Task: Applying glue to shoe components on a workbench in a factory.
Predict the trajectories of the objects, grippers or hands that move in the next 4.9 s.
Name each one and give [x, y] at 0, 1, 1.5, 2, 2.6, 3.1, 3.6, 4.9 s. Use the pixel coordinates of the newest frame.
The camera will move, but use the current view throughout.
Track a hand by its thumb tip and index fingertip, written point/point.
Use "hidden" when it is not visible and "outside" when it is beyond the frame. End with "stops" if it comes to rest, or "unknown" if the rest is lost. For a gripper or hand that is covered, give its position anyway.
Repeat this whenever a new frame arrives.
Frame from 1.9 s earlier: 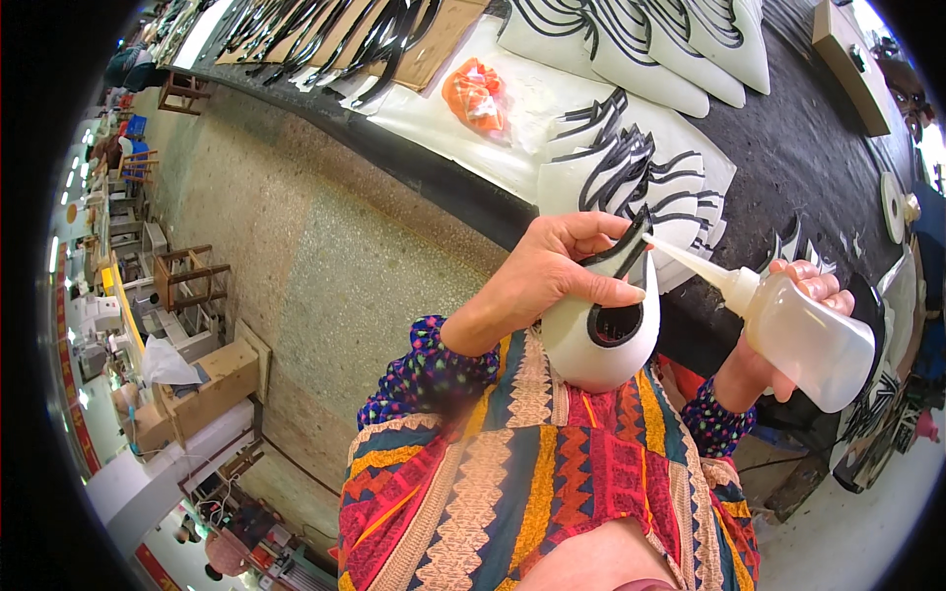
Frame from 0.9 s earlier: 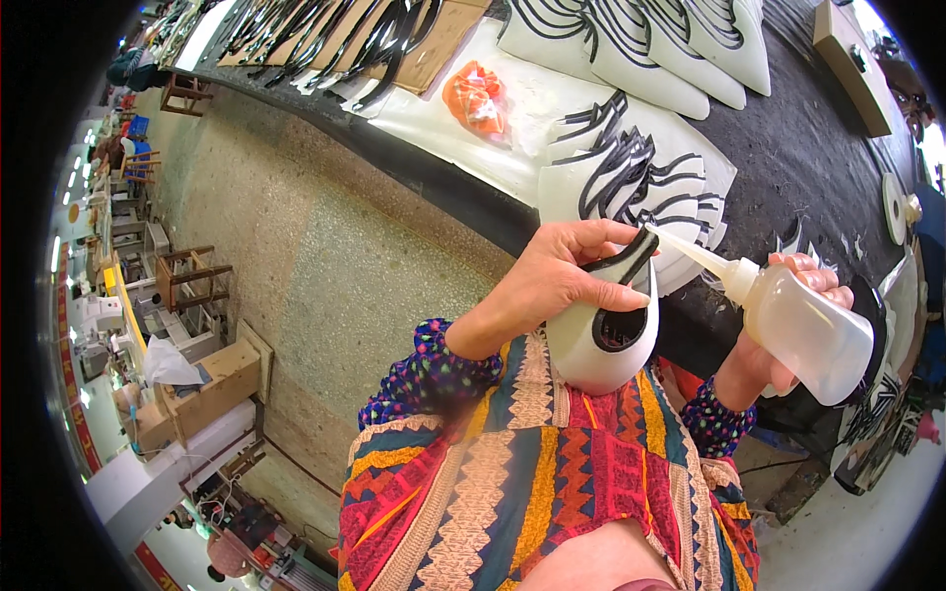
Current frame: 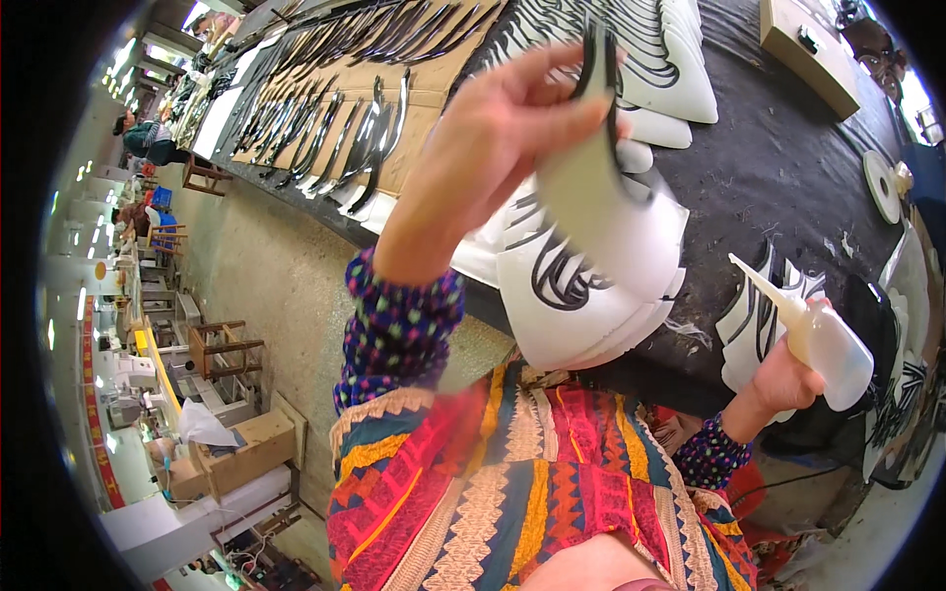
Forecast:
translucent glue squeeze bottle: [822, 346] [819, 343] [796, 341] [787, 341] [780, 366] [774, 375] [796, 364] [805, 345]
white shoe upper with black trim: [606, 199] [672, 122] [676, 129] stops
white shoe upper with black trim: [562, 310] [562, 310] [573, 326] [583, 320] [581, 373] [581, 376] [567, 381] [602, 376]
left hand: [631, 300]/[635, 243] [634, 327]/[640, 276] [618, 345]/[623, 293] [619, 355]/[626, 307] [625, 362]/[629, 313] [617, 374]/[624, 327] [537, 275]/[553, 229] [578, 248]/[561, 232]
right hand: [785, 405]/[841, 293] [780, 404]/[824, 284] [757, 447]/[805, 329] [763, 437]/[809, 314] [754, 453]/[799, 334] [756, 420]/[789, 304] [822, 391]/[826, 316] [824, 388]/[828, 312]

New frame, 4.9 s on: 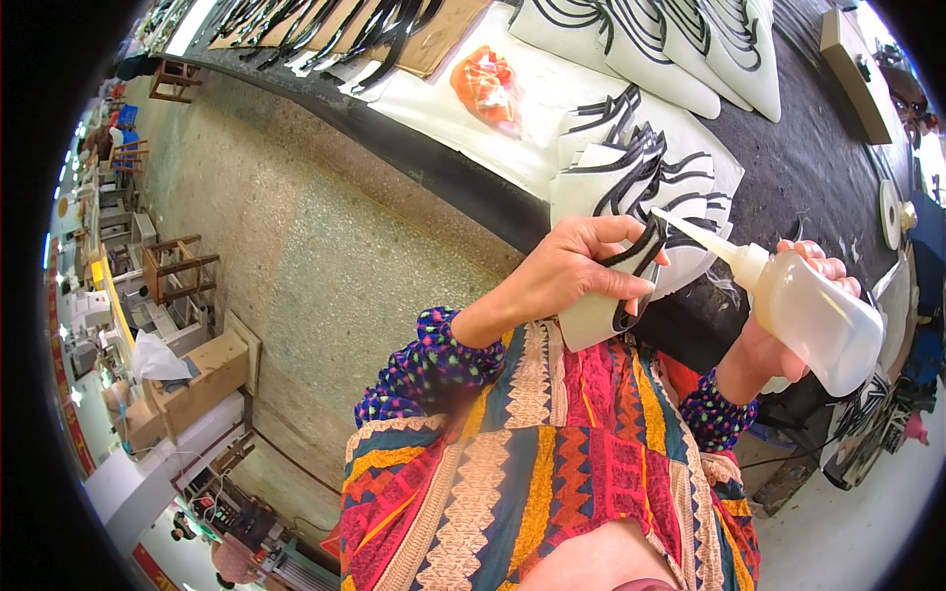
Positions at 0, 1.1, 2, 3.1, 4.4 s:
translucent glue squeeze bottle: [810, 318] [829, 318] [805, 313] [794, 284] [826, 282]
white shoe upper with black trim: [603, 307] [601, 306] [599, 308] [589, 292] [725, 48]
left hand: [595, 164]/[575, 144] [641, 263]/[643, 232] [642, 289]/[654, 260] [668, 250]/[680, 228] [727, 190]/[740, 173]
right hand: [825, 365]/[834, 293] [794, 407]/[833, 292] [761, 413]/[821, 306] [784, 394]/[853, 292] [822, 342]/[881, 262]

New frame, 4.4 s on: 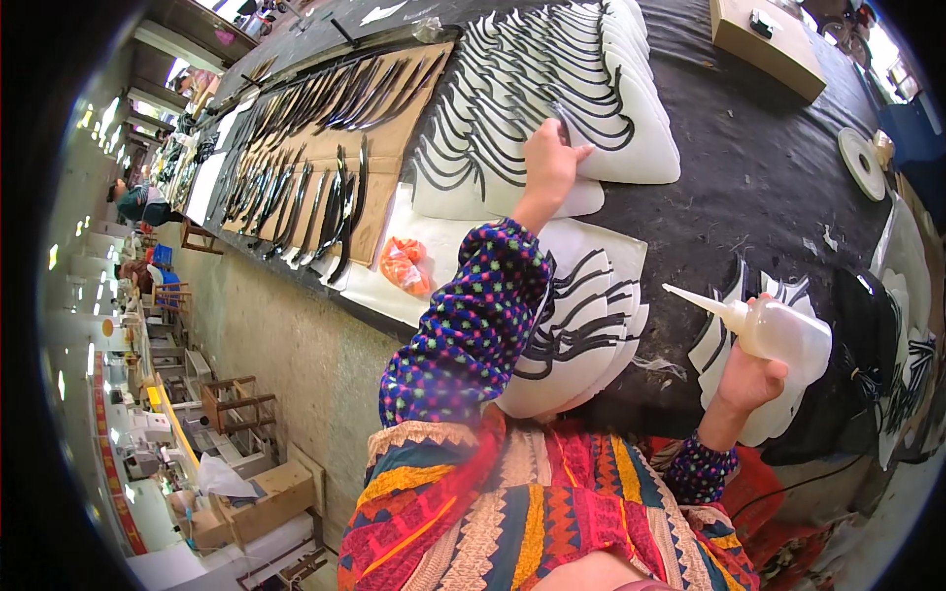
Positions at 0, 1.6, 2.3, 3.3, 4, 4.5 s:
translucent glue squeeze bottle: [778, 334] [756, 399] [757, 396] [784, 388] [782, 371] [778, 389]
white shoe upper with black trim: [624, 142] [630, 174] stops
white shoe upper with black trim: [547, 369] [556, 424] [564, 426] [600, 412] [596, 415] [590, 422]
left hand: [647, 294]/[659, 271] [607, 393]/[610, 370] [602, 411]/[605, 392] [560, 259]/[552, 245] [561, 219]/[536, 204] [519, 362]/[483, 339]
right hand: [784, 397]/[842, 274] [746, 466]/[789, 336] [738, 430]/[765, 325] [776, 433]/[777, 364] [791, 411]/[793, 340] [796, 392]/[796, 313]

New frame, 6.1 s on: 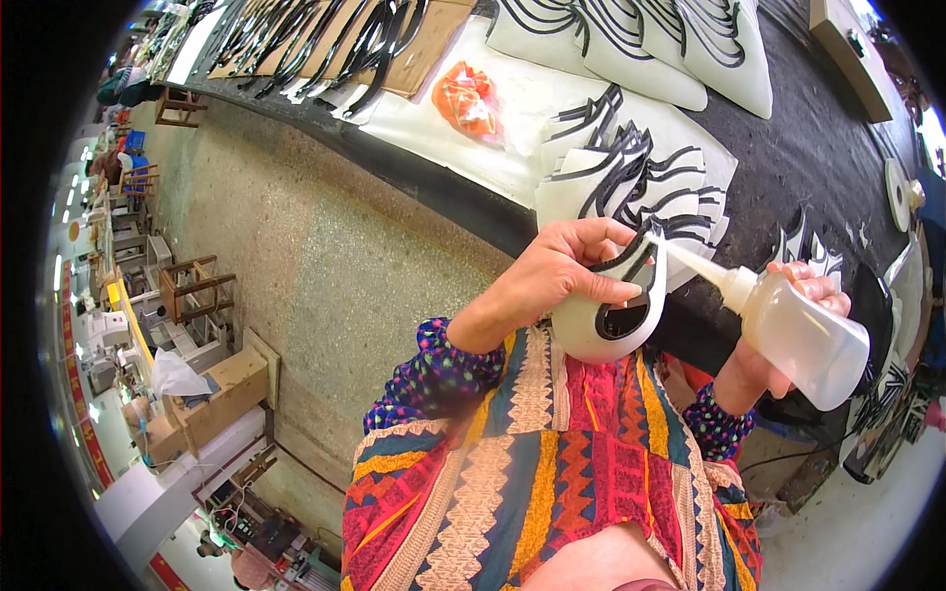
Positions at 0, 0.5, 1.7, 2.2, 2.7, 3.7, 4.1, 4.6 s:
translucent glue squeeze bottle: [797, 335] [800, 323] [848, 315] [843, 300] [838, 315] [802, 324] [798, 328] [794, 333]
white shoe upper with black trim: [605, 319] [604, 318] [732, 64] [725, 65] [730, 83] stops
white shoe upper with black trim: [578, 188] [578, 188] [578, 188] [578, 188] [578, 188] [594, 315] [594, 324] [594, 325]
left hand: [620, 289]/[632, 237] [629, 288]/[632, 235] [685, 193]/[701, 152] [675, 196]/[687, 158] [654, 242]/[665, 202] [635, 290]/[645, 247] [633, 299]/[643, 254] [607, 324]/[616, 285]
right hand: [767, 409]/[822, 302] [752, 419]/[817, 312] [808, 348]/[865, 260] [797, 365]/[864, 273] [785, 392]/[853, 294] [775, 411]/[836, 306] unknown

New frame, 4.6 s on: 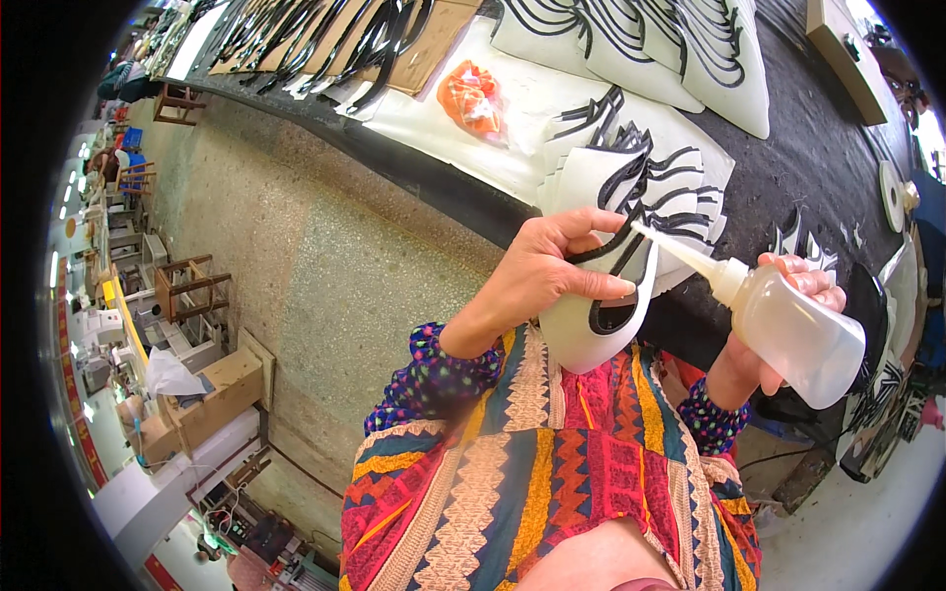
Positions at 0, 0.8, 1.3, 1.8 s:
translucent glue squeeze bottle: [791, 331] [788, 328] [806, 315] [795, 309]
left hand: [605, 323]/[615, 284] [602, 123]/[593, 113] [608, 123]/[588, 117] [562, 179]/[544, 161]
right hand: [775, 346]/[800, 263] [814, 386]/[821, 326] [804, 373]/[813, 308] [824, 355]/[824, 292]

